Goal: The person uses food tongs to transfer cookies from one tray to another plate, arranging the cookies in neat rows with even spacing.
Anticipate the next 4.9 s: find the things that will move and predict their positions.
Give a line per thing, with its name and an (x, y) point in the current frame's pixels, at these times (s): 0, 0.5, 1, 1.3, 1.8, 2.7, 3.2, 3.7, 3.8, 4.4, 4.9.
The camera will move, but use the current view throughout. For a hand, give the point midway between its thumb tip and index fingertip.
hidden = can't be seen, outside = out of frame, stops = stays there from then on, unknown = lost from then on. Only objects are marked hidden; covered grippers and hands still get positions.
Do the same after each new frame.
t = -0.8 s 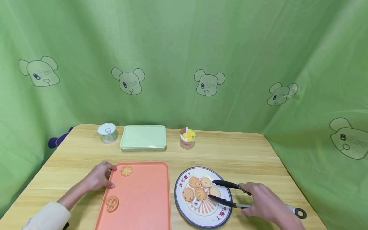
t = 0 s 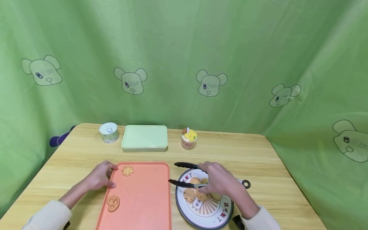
black-tipped metal tongs: (206, 178) (180, 171) (163, 169) (157, 168) (152, 171) (161, 173) (178, 175) (196, 183) (201, 185) (225, 197) (236, 207)
flower-shaped swirl cookie: (128, 171) (128, 171) (128, 171) (128, 171) (127, 171) (134, 174) (148, 174) (162, 180) (167, 183) (186, 192) (196, 203)
right hand: (207, 176) (182, 171) (167, 171) (162, 173) (158, 176) (166, 176) (181, 174) (197, 181) (202, 183) (224, 195) (233, 205)

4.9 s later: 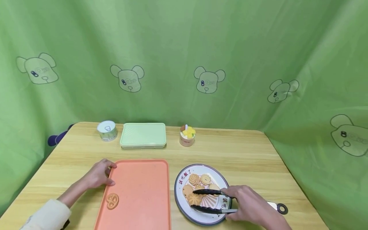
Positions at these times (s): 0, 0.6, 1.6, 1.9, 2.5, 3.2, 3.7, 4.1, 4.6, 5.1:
black-tipped metal tongs: (235, 203) (238, 208) (197, 191) (181, 189) (155, 189) (143, 192) (141, 192) (148, 189) (167, 184) (190, 184)
flower-shaped swirl cookie: (194, 199) (199, 205) stops
pretzel-shaped cookie: (112, 201) (112, 201) (112, 201) (112, 201) (112, 201) (112, 201) (113, 199) (119, 194) (137, 186) (159, 182)
right hand: (231, 201) (234, 207) (197, 190) (182, 188) (157, 190) (146, 196) (144, 196) (150, 191) (167, 184) (190, 182)

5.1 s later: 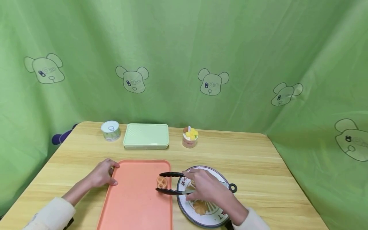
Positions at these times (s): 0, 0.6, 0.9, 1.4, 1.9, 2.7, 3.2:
black-tipped metal tongs: (193, 185) (216, 188) (226, 195) (244, 207) (254, 214) (252, 203) hidden
pretzel-shaped cookie: (162, 183) (181, 183) (191, 189) (204, 196) (213, 203) stops
right hand: (193, 183) (213, 187) (224, 193) (240, 203) (249, 211) (246, 197) unknown

